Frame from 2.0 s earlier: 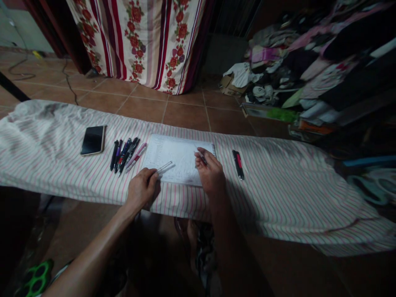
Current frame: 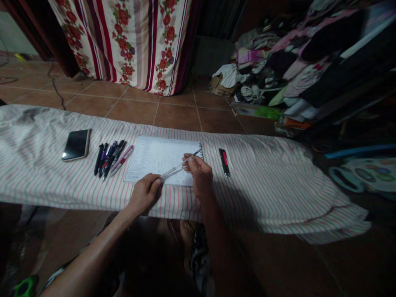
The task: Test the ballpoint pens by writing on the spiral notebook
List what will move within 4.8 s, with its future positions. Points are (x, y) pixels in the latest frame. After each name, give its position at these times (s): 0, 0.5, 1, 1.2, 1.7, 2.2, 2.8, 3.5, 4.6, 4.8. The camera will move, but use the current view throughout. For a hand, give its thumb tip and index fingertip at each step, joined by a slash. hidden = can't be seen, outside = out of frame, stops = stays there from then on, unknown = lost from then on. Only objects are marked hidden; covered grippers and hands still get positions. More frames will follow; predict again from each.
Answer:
clear pen barrel: (165, 174) (166, 175) (166, 176) (166, 176) (162, 176) (157, 174) (154, 173) (154, 175) (160, 174) (163, 175)
thin pen ink refill: (191, 157) (191, 156) (190, 158) (185, 159) (173, 166) (162, 169) (159, 168) (159, 170) (164, 170) (167, 171)
right hand: (189, 157)/(185, 155) (190, 157)/(186, 155) (187, 160)/(185, 156) (183, 161)/(181, 158) (173, 166)/(168, 162) (182, 159)/(179, 156) (201, 165)/(197, 161) (182, 165)/(183, 165) (190, 162)/(190, 161) (190, 160)/(190, 159)

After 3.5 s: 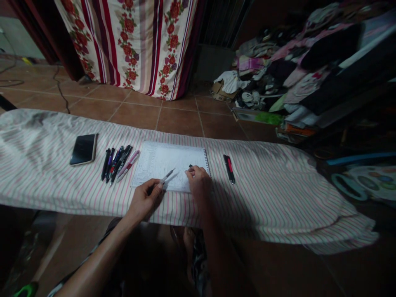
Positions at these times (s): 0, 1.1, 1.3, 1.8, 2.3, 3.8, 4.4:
clear pen barrel: (162, 181) (167, 181) (170, 182) (174, 182) stops
thin pen ink refill: (166, 177) (172, 177) (174, 178) (178, 178) stops
left hand: (163, 186)/(164, 186) (168, 186)/(168, 187) (169, 188)/(170, 187) (172, 187)/(172, 188) stops
right hand: (188, 172)/(189, 172) (197, 169)/(196, 167) (197, 168)/(196, 166) (192, 168)/(190, 167) (190, 168)/(188, 168) (185, 172)/(183, 171) (184, 172)/(183, 170)

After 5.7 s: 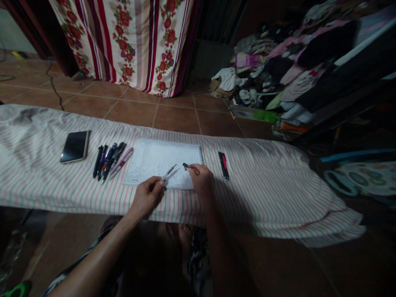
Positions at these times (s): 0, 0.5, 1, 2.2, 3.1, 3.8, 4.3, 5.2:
small pen tip cone: (185, 169) (184, 168) (183, 169) (180, 168) (177, 169) (177, 170) hidden hidden
right hand: (191, 169)/(188, 168) (185, 169)/(184, 169) (184, 172)/(182, 170) (183, 165)/(182, 163) (179, 168)/(178, 166) (177, 170)/(176, 167) (176, 169)/(176, 169) (174, 167)/(184, 181)

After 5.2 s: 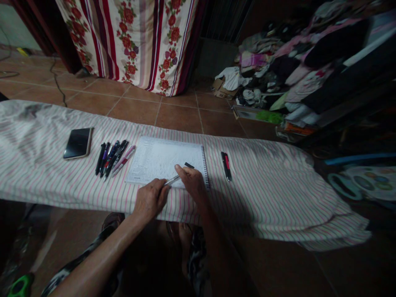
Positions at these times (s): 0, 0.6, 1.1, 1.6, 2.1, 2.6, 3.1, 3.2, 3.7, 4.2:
right hand: (177, 166)/(186, 180) (177, 173)/(172, 177) (173, 171)/(175, 175) (181, 164)/(173, 177) (177, 174)/(174, 172) (176, 172)/(179, 181) (176, 172)/(174, 169) (176, 174)/(174, 171) (175, 171)/(175, 174) (175, 171)/(174, 173)

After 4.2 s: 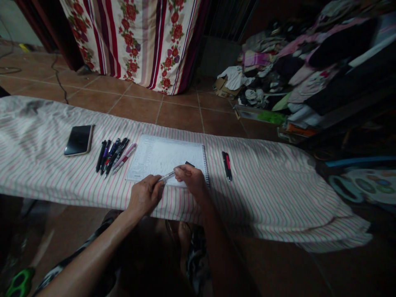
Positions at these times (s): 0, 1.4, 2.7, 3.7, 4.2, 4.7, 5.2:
black pen cap: (190, 164) (191, 165) (186, 163) (187, 164) (185, 164) (182, 166) (182, 166)
right hand: (176, 169)/(175, 172) (198, 164)/(196, 161) (190, 163)/(191, 157) (189, 161)/(192, 155) (188, 162)/(190, 156) (183, 163)/(185, 158) (184, 164)/(184, 158)

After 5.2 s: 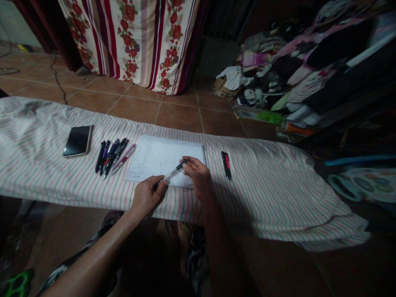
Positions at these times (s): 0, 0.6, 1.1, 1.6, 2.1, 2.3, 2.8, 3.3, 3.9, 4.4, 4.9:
black pen cap: (181, 166) (179, 166) (182, 164) (190, 160) (187, 160) (184, 163) (185, 163) (182, 165) stops
right hand: (183, 164)/(183, 158) (182, 164)/(182, 159) (185, 160)/(184, 157) (189, 160)/(191, 160) (188, 162)/(191, 156) (186, 163)/(188, 158) (187, 162)/(187, 157) (185, 163)/(184, 158) stops

